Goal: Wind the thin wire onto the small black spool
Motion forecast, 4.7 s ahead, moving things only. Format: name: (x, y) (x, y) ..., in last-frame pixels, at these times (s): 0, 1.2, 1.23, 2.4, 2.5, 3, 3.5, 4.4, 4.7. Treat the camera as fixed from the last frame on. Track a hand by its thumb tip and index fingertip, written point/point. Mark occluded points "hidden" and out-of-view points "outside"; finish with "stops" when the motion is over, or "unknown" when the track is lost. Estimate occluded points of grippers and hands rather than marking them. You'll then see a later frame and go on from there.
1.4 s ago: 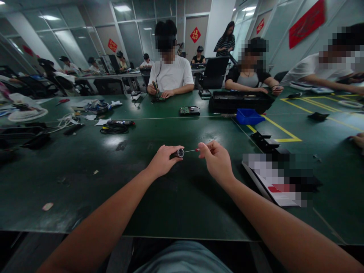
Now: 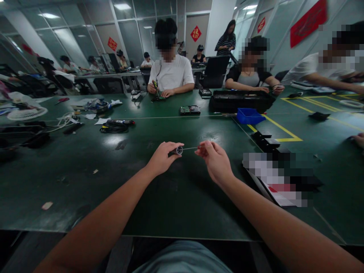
right hand: (205, 140)/(201, 144) (198, 144)/(198, 150) (198, 145)/(198, 149) (205, 140)/(201, 144) (208, 140)/(203, 144) (205, 141)/(202, 145) (203, 141)/(200, 145) stops

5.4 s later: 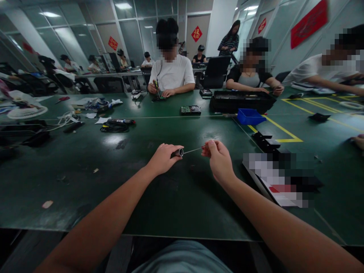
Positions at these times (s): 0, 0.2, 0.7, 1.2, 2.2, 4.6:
small black spool with silver rim: (179, 152) (177, 151) (193, 170) (199, 179) (155, 143) (46, 162)
thin metal tool with red handle: (198, 149) (201, 144) (204, 140) (203, 141) (200, 143) (195, 150)
left hand: (181, 158)/(184, 149) (180, 155)/(181, 150) (200, 174)/(201, 171) (207, 185)/(203, 179) (156, 137)/(160, 133) (49, 158)/(46, 153)
right hand: (209, 140)/(205, 144) (212, 139)/(208, 141) (214, 138)/(211, 139) (212, 139)/(209, 139) (210, 139)/(206, 140) (201, 142)/(198, 146)

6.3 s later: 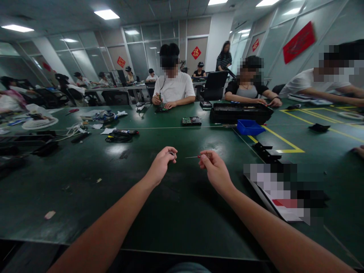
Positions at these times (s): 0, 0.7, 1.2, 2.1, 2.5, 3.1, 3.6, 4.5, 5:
small black spool with silver rim: (171, 155) (179, 163) (178, 162) (178, 163) (180, 162) (179, 163) (179, 164) (177, 161) (177, 162)
left hand: (173, 159)/(176, 153) (183, 169)/(185, 161) (183, 168)/(185, 159) (182, 168)/(185, 159) (183, 167)/(187, 158) (183, 168)/(186, 159) (183, 169)/(185, 160) (181, 165)/(184, 156) (180, 166)/(182, 160)
right hand: (201, 155)/(199, 154) (203, 153)/(201, 155) (198, 156)/(201, 164) (200, 155)/(198, 157) (207, 149)/(202, 156) (203, 152)/(200, 156) (199, 157)/(196, 159) (204, 151)/(200, 156) (209, 150)/(205, 153)

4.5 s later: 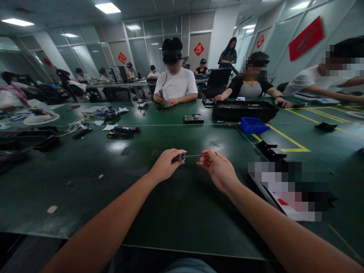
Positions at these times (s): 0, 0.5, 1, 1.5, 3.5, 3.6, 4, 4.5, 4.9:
small black spool with silver rim: (180, 158) (179, 158) (194, 163) hidden hidden hidden (72, 143) (157, 144) (184, 161)
thin metal tool with red handle: (198, 155) (203, 152) (215, 142) (212, 142) (203, 150) (203, 150) (202, 152) (203, 152) (202, 158)
left hand: (183, 161)/(186, 153) (183, 163)/(185, 157) (202, 166)/(200, 164) (209, 165)/(208, 165) unknown
right hand: (208, 148)/(204, 153) (213, 147)/(209, 150) (221, 145)/(219, 142) (221, 145)/(218, 143) (211, 148)/(208, 148) (211, 148)/(207, 149) (209, 149)/(206, 150) (210, 148)/(207, 150) (205, 149)/(203, 156)

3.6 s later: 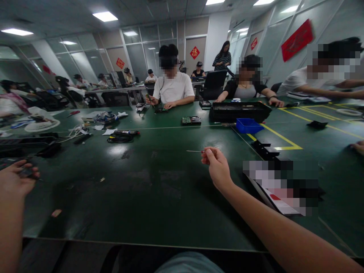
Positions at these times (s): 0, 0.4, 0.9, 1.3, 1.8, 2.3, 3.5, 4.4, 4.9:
small black spool with silver rim: hidden (75, 148) (156, 147) (182, 162) (177, 159) (179, 160) stops
thin metal tool with red handle: (200, 152) (198, 153) (200, 153) (198, 159) (196, 155) (196, 157) (194, 161) (197, 157) (197, 159)
right hand: (206, 149)/(204, 150) (205, 150)/(202, 152) (206, 149)/(203, 151) (202, 151)/(200, 157) (206, 150)/(203, 151) (203, 152)/(201, 153) (199, 155)/(196, 156) (205, 151)/(202, 154) (203, 152)/(201, 157)

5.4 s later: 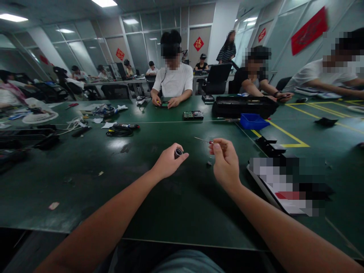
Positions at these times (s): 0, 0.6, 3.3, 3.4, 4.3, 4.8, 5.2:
small black spool with silver rim: (178, 152) hidden hidden hidden (168, 151) (181, 160) (179, 155)
thin metal tool with red handle: (207, 141) (207, 140) (200, 148) (200, 148) (203, 146) (204, 144) (201, 152)
left hand: (187, 155)/(183, 152) (210, 164)/(209, 165) unknown
right hand: (215, 144)/(212, 142) (217, 144)/(214, 141) (209, 147)/(205, 146) (209, 147)/(204, 147) (211, 145)/(206, 145) (212, 144)/(209, 143) (209, 144)/(205, 149)

